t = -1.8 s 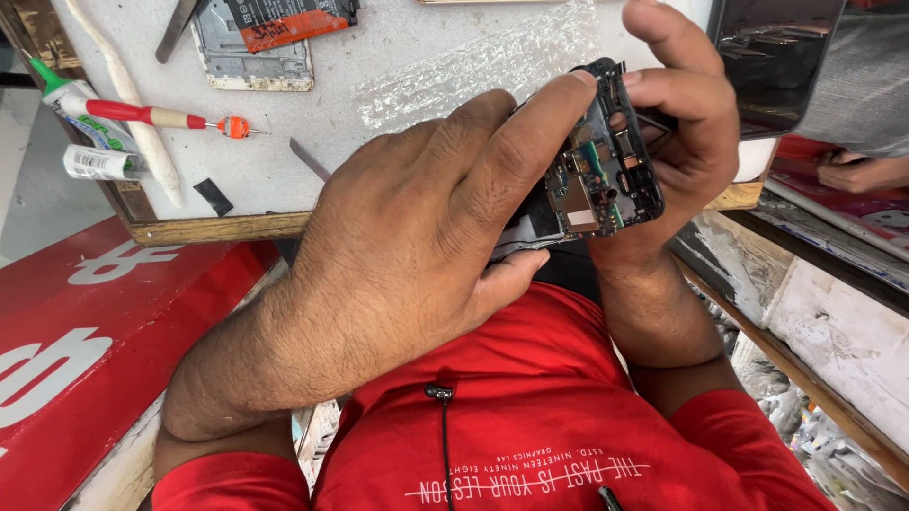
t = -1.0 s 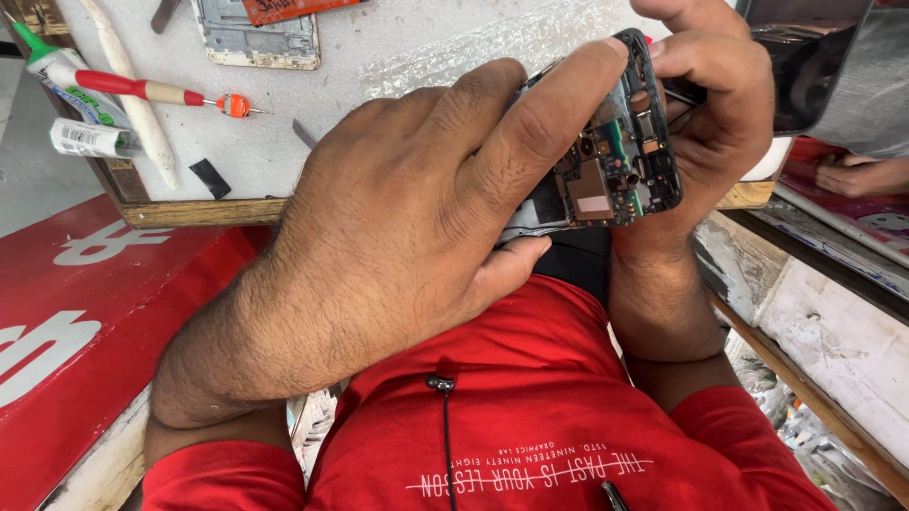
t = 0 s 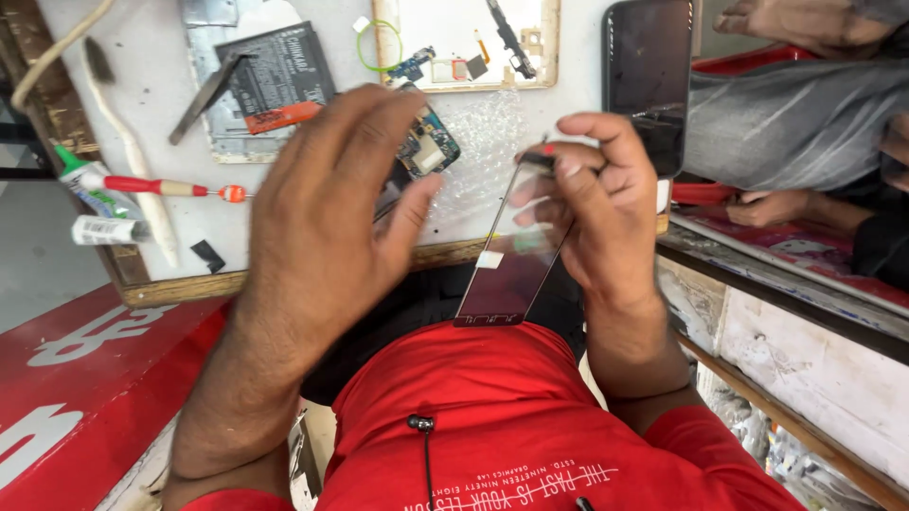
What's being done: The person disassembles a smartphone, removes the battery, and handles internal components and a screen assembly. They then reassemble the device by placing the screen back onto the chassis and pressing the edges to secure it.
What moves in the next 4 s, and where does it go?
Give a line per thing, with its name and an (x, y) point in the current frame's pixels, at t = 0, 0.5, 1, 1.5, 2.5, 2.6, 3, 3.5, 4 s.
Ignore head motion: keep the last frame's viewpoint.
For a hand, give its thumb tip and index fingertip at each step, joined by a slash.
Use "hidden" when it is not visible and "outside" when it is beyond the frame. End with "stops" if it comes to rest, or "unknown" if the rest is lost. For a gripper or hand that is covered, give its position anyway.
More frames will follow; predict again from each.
opened smartphone chassis with circuit board: (402, 153) (371, 163) stops
clear touchscreen glass with flex cable: (517, 241) (499, 254) (523, 241) (545, 272) (604, 276) (607, 277) (614, 278) (601, 272) (548, 283)
left hand: (441, 198)/(423, 102) (494, 177)/(480, 179) (508, 181)/(496, 154) (558, 238)/(560, 215) (622, 241)/(624, 218) (624, 243)/(625, 219) (633, 243)/(636, 219) (612, 242)/(618, 221) (547, 225)/(544, 179)
right hand: (571, 157)/(563, 127) (519, 184)/(509, 167) (547, 172)/(541, 148) (617, 194)/(609, 197) (668, 207)/(663, 208) (668, 205)/(664, 208) (675, 208)/(672, 206) (665, 206)/(666, 196) (578, 224)/(582, 217)

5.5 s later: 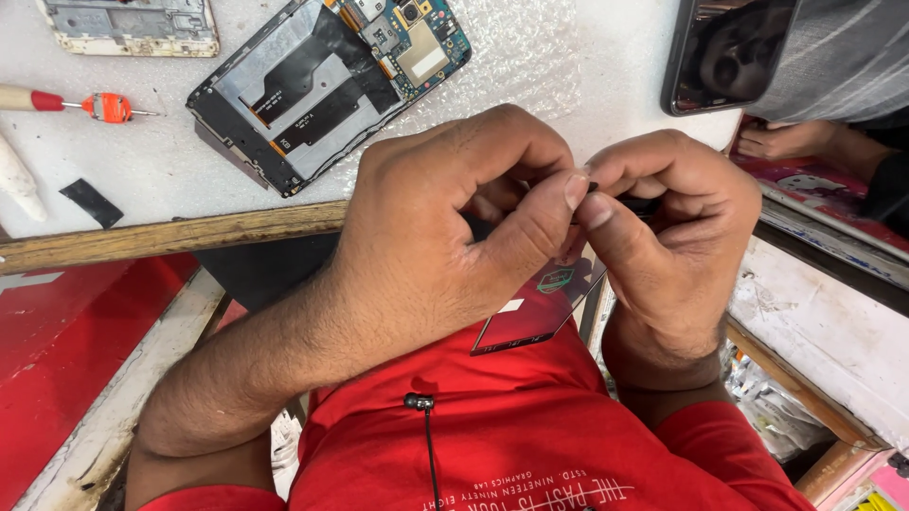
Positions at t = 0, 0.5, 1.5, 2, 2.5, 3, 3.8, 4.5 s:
clear touchscreen glass with flex cable: (547, 288) (547, 291) (554, 285) (548, 287) (548, 291) (550, 291) (550, 295) (572, 251)
left hand: (577, 187)/(562, 184) (580, 193)/(563, 192) (582, 192)/(561, 184) (582, 180)/(565, 177) (584, 183)/(573, 174) (591, 192)/(576, 176) (584, 203)/(579, 184) (562, 240)/(537, 231)
right hand: (587, 193)/(594, 186) (586, 192)/(595, 188) (583, 180)/(603, 177) (593, 184)/(604, 184) (603, 187)/(602, 186) (601, 191)/(601, 186) (595, 199)/(597, 189) (640, 170)/(636, 170)

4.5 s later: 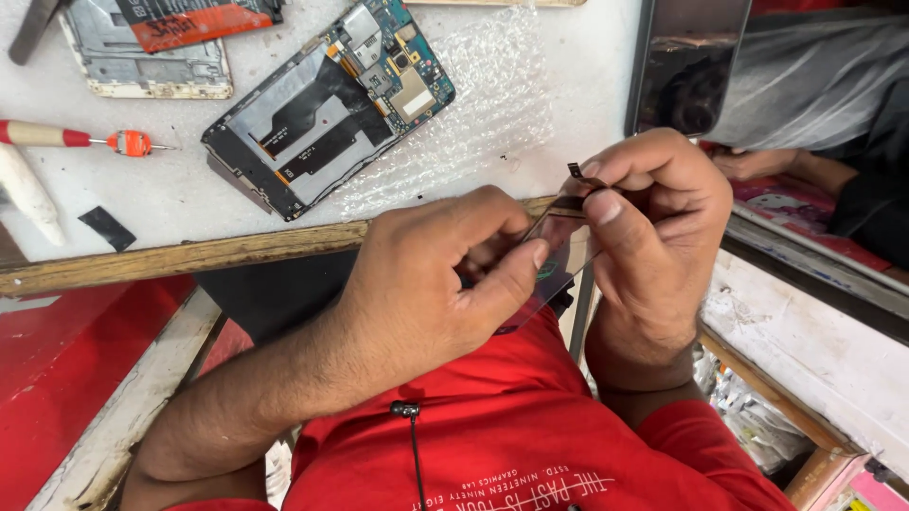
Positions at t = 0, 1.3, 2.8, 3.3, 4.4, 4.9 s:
clear touchscreen glass with flex cable: (548, 265) hidden (709, 223) (824, 246) outside outside
left hand: (539, 256)/(516, 248) (547, 291)/(550, 198) (568, 228)/(604, 153) (631, 231)/(692, 168) (459, 215)/(464, 205) (480, 259)/(456, 257)
right hand: (604, 194)/(601, 193) (763, 181)/(675, 154) (684, 185)/(644, 172) (643, 197)/(625, 153) (801, 163)/(764, 134) (507, 231)/(499, 231)

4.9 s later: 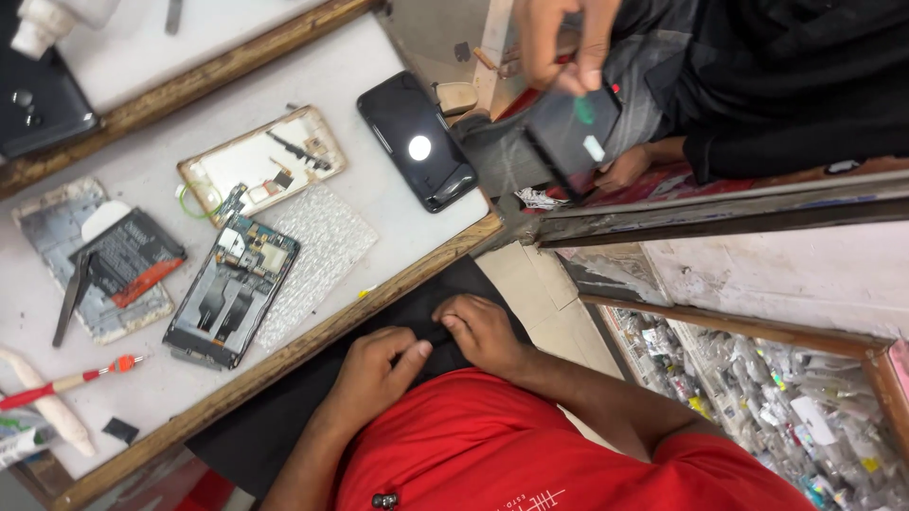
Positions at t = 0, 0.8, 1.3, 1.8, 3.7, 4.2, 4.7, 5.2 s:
opened smartphone chassis with circuit board: (232, 291) (232, 291) (277, 286) (347, 255) (336, 272) (336, 272) (336, 272) (321, 273)
clear bubble wrap sleeve: (313, 263) (313, 263) (313, 263) (353, 255) (331, 279) (331, 279) (331, 279) (319, 274)
left hand: (427, 344)/(412, 352) (296, 425)/(271, 378) (294, 344)/(249, 287) (345, 314)/(313, 249) unknown
right hand: (444, 315)/(444, 318) (380, 284)/(366, 255) (375, 278)/(362, 251) (342, 318)/(326, 291) (344, 303)/(329, 280) stops

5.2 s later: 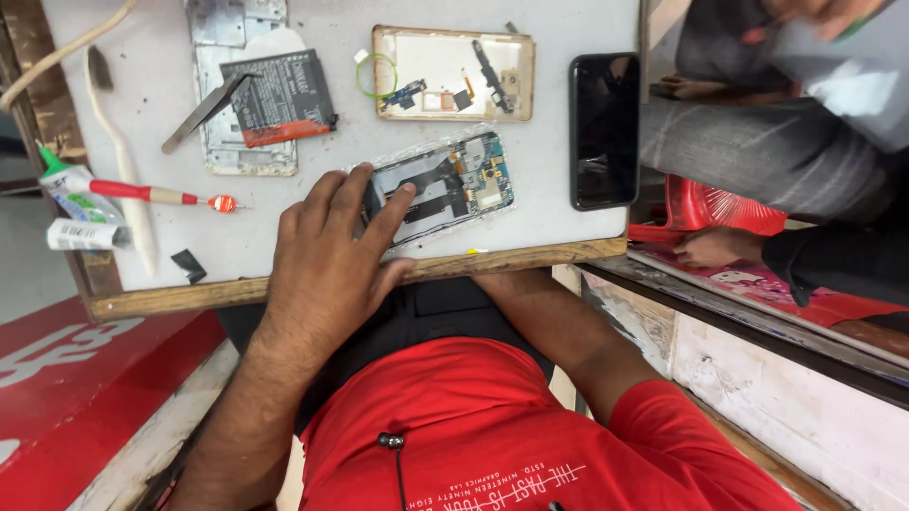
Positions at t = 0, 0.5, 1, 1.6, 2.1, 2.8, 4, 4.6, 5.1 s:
left hand: (405, 265)/(407, 186) (402, 246)/(374, 183) (354, 248)/(348, 204) (350, 225)/(344, 204) (339, 258)/(352, 227) (317, 240)/(347, 239) (337, 227)/(347, 236) (342, 225)/(351, 237) (349, 232)/(352, 240)
right hand: (411, 223)/(403, 192) (454, 327)/(429, 300) (568, 183)/(613, 119) (560, 164)/(616, 98) (562, 173)/(565, 149) (573, 172)/(573, 171) (588, 181)/(573, 188) (587, 174)/(582, 174) (595, 186)/(582, 195)

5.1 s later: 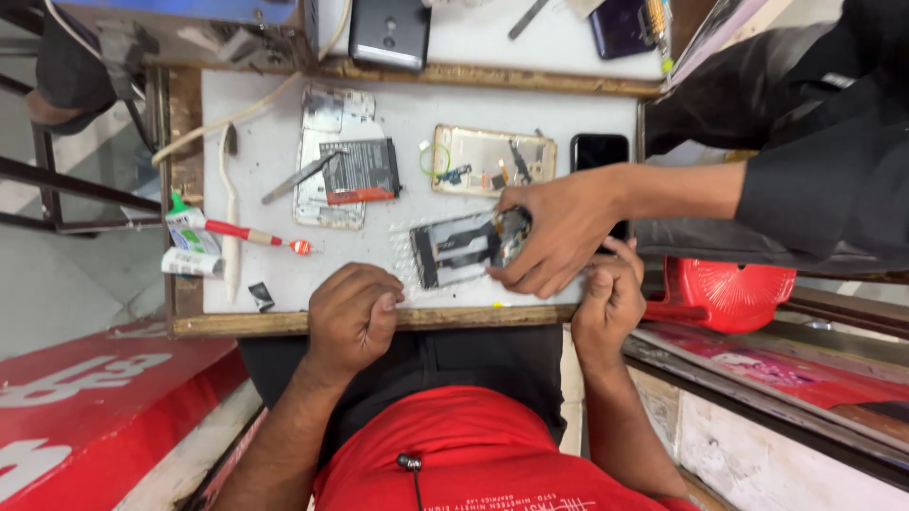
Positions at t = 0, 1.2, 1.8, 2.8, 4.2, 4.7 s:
opened smartphone chassis with circuit board: (469, 246) (487, 162) (485, 169) (500, 235) (515, 251) (535, 268)
left hand: (395, 287)/(394, 296) (459, 199)/(478, 133) (460, 180)/(472, 127) (490, 275)/(499, 268) (454, 285)/(458, 262) (510, 333)/(522, 321)
right hand: (598, 266)/(588, 274) (578, 270)/(578, 264) (575, 268)/(584, 254) (580, 232)/(581, 170) (598, 219)/(575, 199) (633, 207)/(576, 169)

